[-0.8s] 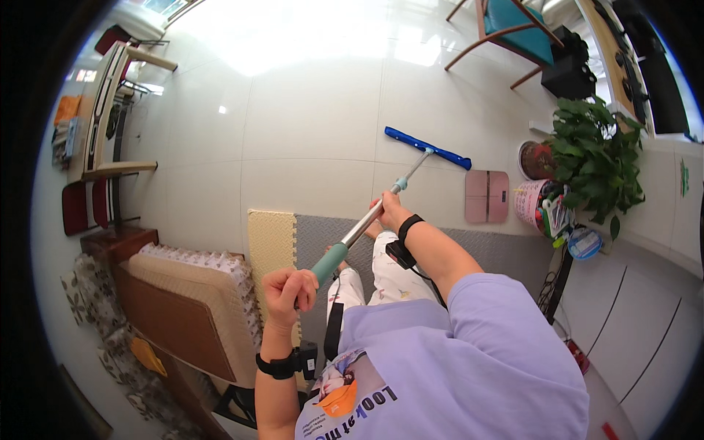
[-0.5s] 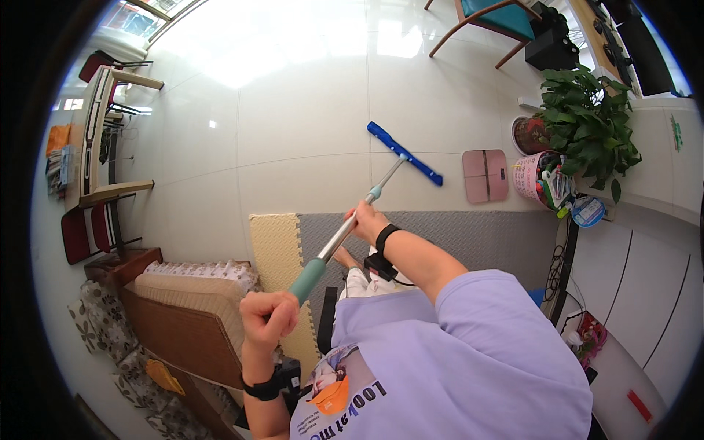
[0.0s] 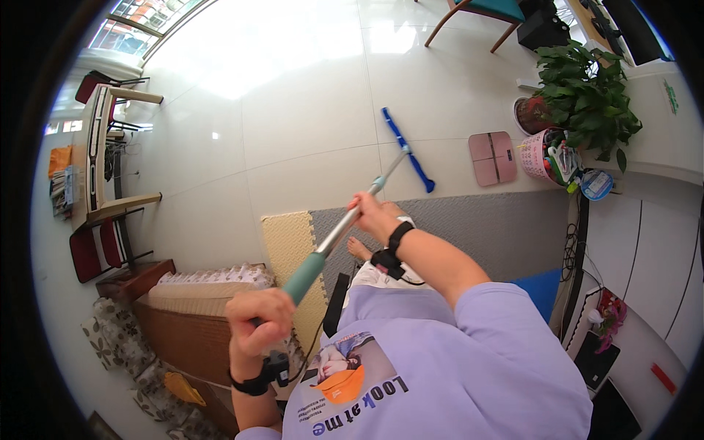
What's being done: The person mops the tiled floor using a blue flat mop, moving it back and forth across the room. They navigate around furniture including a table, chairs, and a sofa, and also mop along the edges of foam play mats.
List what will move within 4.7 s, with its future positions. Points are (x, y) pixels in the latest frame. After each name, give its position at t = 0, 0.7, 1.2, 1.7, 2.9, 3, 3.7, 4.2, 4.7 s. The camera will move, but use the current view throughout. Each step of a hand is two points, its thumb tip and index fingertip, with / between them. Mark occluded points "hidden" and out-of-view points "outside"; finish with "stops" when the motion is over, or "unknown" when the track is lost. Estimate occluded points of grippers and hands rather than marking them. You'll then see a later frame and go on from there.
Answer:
blue flat mop with metal pole: (362, 205) (314, 230) (309, 236) (345, 229) (383, 155) (360, 162) (336, 259) (372, 315) (399, 382)
left hand: (274, 324)/(278, 331) (251, 335)/(254, 346) (254, 351)/(256, 356) (289, 335)/(297, 349) (348, 218)/(358, 240) (331, 246)/(345, 262) (312, 410)/(333, 420) outside outside
right hand: (354, 193)/(357, 197) (318, 224)/(322, 225) (318, 220)/(326, 222) (356, 226)/(356, 227) (388, 150)/(388, 151) (366, 163)/(366, 162) (342, 251)/(354, 242) (368, 280)/(372, 276) (381, 356)/(388, 356)

